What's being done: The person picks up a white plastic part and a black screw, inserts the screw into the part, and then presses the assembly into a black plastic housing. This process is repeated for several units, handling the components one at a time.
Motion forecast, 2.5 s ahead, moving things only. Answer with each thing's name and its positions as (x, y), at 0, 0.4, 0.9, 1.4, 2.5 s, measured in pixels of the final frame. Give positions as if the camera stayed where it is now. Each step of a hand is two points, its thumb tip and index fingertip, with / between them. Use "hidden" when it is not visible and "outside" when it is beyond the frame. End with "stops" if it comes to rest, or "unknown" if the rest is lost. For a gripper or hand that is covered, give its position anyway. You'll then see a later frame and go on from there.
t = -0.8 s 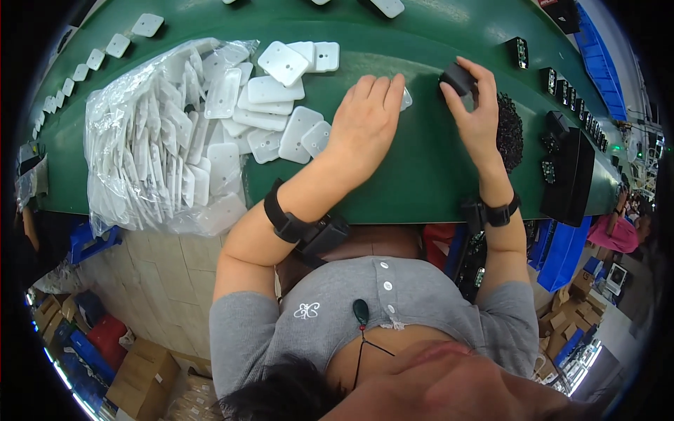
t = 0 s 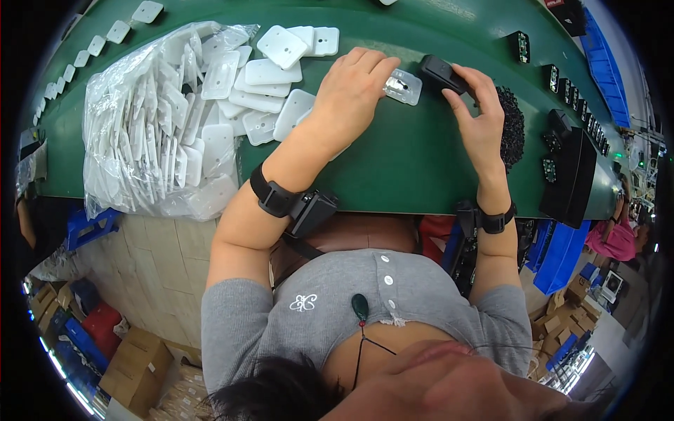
black plastic housing: (442, 75) (400, 84) (407, 85) (402, 85) (399, 43)
white plastic cover plate: (401, 86) hidden hidden hidden (411, 55)
left hand: (378, 88)/(396, 61) (366, 84)/(389, 62) (374, 96)/(395, 72) (369, 85)/(392, 68) (400, 60)/(383, 52)
right hand: (448, 89)/(458, 64) (409, 97)/(410, 69) (417, 100)/(411, 74) (413, 99)/(411, 71) (412, 65)/(418, 32)

